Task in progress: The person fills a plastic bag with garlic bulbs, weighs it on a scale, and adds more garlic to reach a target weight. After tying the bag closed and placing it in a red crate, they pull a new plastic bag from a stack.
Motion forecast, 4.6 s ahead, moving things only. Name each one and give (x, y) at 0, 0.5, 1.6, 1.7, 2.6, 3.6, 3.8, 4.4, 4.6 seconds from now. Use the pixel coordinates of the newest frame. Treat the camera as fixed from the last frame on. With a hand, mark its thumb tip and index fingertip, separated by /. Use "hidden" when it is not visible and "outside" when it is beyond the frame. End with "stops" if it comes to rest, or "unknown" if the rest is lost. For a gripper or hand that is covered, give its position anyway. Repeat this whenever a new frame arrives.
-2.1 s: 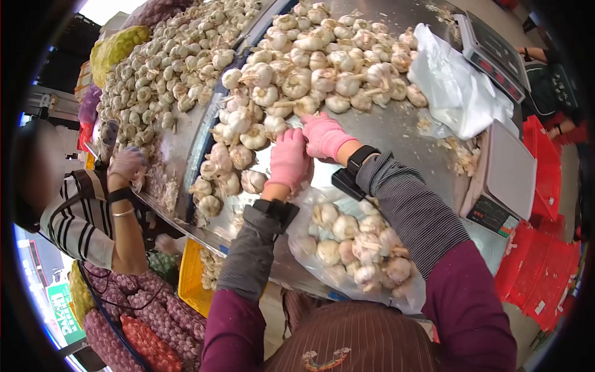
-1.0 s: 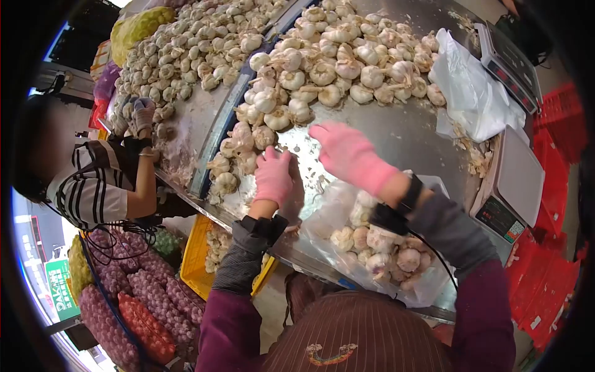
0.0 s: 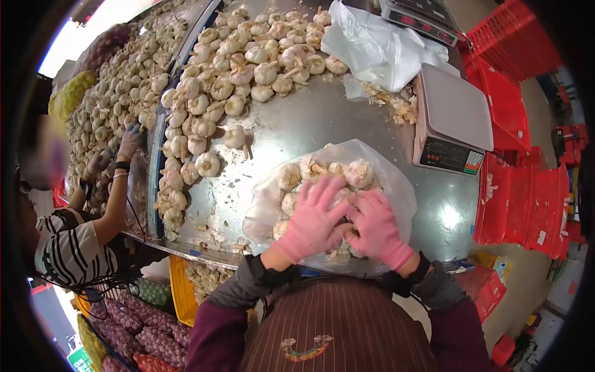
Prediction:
clear plastic bag of garlic: (330, 191) (342, 213) (322, 186) stops
handful of garlic bulbs: hidden hidden (199, 164) (199, 157) (205, 182) hidden hidden hidden hidden
garlic bulb: hidden hidden hidden hidden hidden (171, 155) (168, 183) hidden hidden
garlic bulb: hidden hidden hidden hidden hidden (217, 164) (208, 182) hidden hidden
left hand: (344, 224)/(352, 193) (222, 201)/(228, 193) (209, 181)/(201, 160) (216, 164)/(212, 151) (193, 180)/(201, 160) (168, 147)/(171, 144) (156, 178)/(163, 169) (350, 197)/(342, 180) (260, 175)/(228, 163)
right hand: (350, 230)/(349, 208) (442, 172)/(431, 167) (296, 128)/(288, 114) (219, 143)/(211, 138) (238, 156)/(220, 155) (230, 163)/(211, 154) (218, 184)/(201, 179) (363, 201)/(356, 174) (391, 159)/(403, 137)

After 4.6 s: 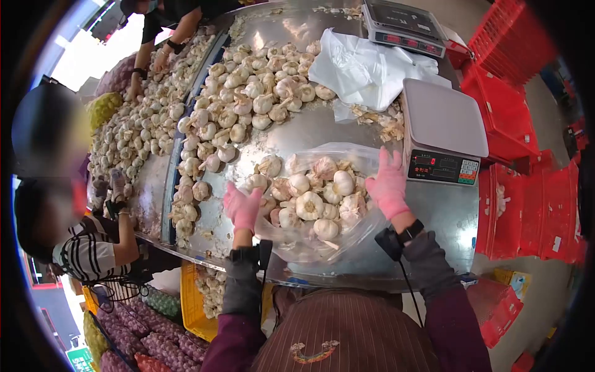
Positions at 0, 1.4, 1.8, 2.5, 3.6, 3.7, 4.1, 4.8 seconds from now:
clear plastic bag of garlic: (316, 203) (330, 206) (342, 206) (350, 202) (459, 101) (453, 105) (452, 110) (446, 109)
left hand: (256, 191)/(230, 180) (223, 210)/(222, 198) (344, 266)/(345, 244) (236, 248)/(243, 248) (432, 44)/(433, 49) (431, 58)/(432, 61) (449, 75)/(449, 76) (445, 160)/(452, 148)
right hand: (371, 173)/(381, 151) (433, 187)/(431, 166) (431, 213)/(430, 185) (450, 159)/(440, 171) (517, 75)/(510, 77) (515, 84)/(509, 84) (507, 131)/(508, 120) (507, 152)/(510, 143)

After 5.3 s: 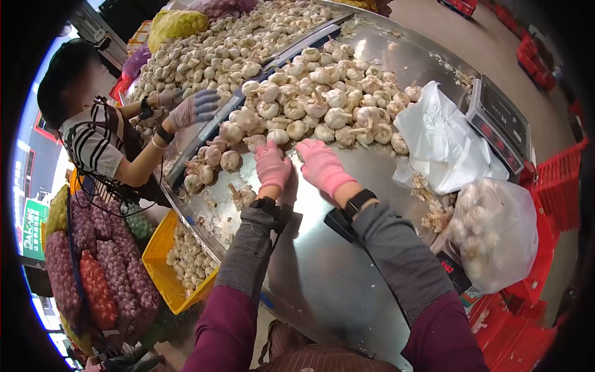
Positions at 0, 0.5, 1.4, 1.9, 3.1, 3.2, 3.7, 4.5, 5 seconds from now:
clear plastic bag of garlic: (493, 232) (493, 232) (493, 232) (493, 232) (493, 232) (493, 232) (491, 240) (512, 240) (519, 249)
garlic bulb: (270, 149) (273, 184) (197, 246) (242, 261) hidden hidden hidden hidden hidden
garlic bulb: (305, 149) (307, 194) (190, 225) (235, 224) hidden hidden hidden hidden hidden
garlic bulb: hidden (240, 194) (231, 199) (258, 233) hidden hidden hidden hidden hidden
left hand: (287, 158)/(275, 146) (266, 169)/(273, 168) (180, 228)/(196, 218) (220, 230)/(259, 224) (563, 231)/(561, 216) (561, 214)/(559, 200) (524, 201)/(519, 175) (526, 202)/(527, 199) (498, 253)/(506, 233)
right hand: (308, 168)/(303, 154) (306, 174)/(306, 176) (228, 192)/(224, 196) (272, 221)/(275, 199) (571, 254)/(569, 249) (574, 244)/(570, 241) (523, 239)/(520, 233) (535, 249)/(546, 234) (543, 292)/(557, 270)

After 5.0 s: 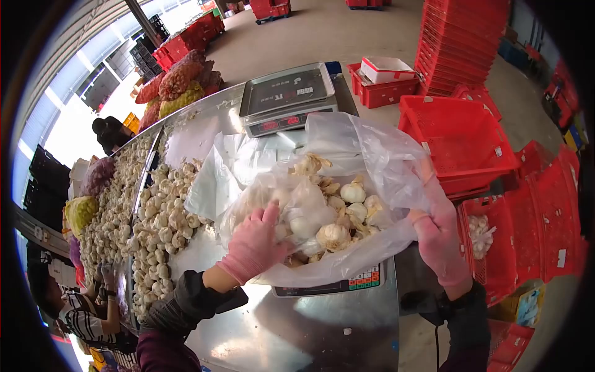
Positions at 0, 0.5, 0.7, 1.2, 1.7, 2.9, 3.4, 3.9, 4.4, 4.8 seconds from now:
clear plastic bag of garlic: (325, 209) (296, 210) (296, 224) (278, 250) (219, 251) (188, 327) (176, 325) (212, 307) (205, 309) (186, 316)
left hand: (289, 243)/(281, 218) (188, 176)/(193, 175) (215, 175)/(220, 174) (196, 177)/(202, 171) (157, 212)/(157, 218) (152, 299)/(158, 298) (124, 323)/(126, 316) (228, 346)/(228, 332) (209, 317)/(207, 302) (153, 303)/(149, 293)
right hand: (421, 212)/(419, 159) (431, 201)/(431, 148) (390, 194)/(393, 153) (432, 184)/(442, 145) (296, 161)/(283, 172) (166, 337)/(169, 335) (233, 330)/(235, 322) (254, 325)/(254, 317) (242, 324)/(244, 316) (194, 319)/(193, 311)

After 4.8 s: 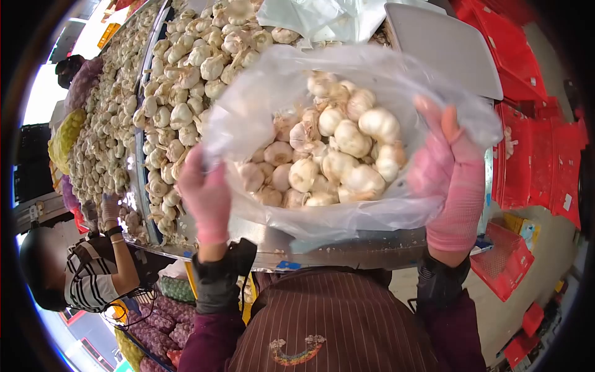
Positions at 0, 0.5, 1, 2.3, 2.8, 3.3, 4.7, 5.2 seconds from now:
clear plastic bag of garlic: (330, 149) (259, 164) (299, 153) (270, 144) (291, 151) (325, 140) (253, 155) (258, 146)
left hand: (215, 162)/(206, 143) (176, 188)/(168, 175) (301, 129)/(294, 103) (158, 159)/(160, 151) (141, 176)/(144, 163) (343, 194)/(359, 166) (191, 178)/(188, 178) (297, 143)/(297, 112)
right hand: (448, 113)/(407, 109) (374, 106)/(345, 98) (373, 111)/(341, 107) (296, 114)/(253, 96) (394, 142)/(384, 136) (414, 136)/(404, 130) (342, 90)/(320, 84) (346, 108)/(335, 97)

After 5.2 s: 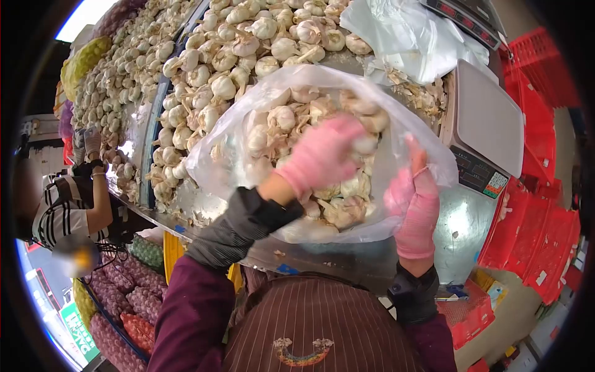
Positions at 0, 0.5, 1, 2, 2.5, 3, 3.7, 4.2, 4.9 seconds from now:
clear plastic bag of garlic: (321, 153) (325, 164) (379, 177) (348, 163) (366, 170) (284, 157) (334, 160) (277, 155) (354, 164)
left hand: (348, 161)/(360, 132) (254, 145)/(254, 136) (330, 152)/(336, 148) (321, 132)/(327, 119) (250, 159)/(244, 136) (192, 165)/(183, 151) (365, 195)/(385, 177) (161, 149)/(176, 135) (405, 213)/(423, 187)
right hand: (422, 156)/(408, 138) (363, 137)/(351, 139) (414, 185)/(414, 176) (447, 180)/(440, 174) (481, 160)/(460, 140) (448, 131)/(423, 102) (457, 153)/(450, 146) (285, 146)/(268, 103) (433, 176)/(420, 172)

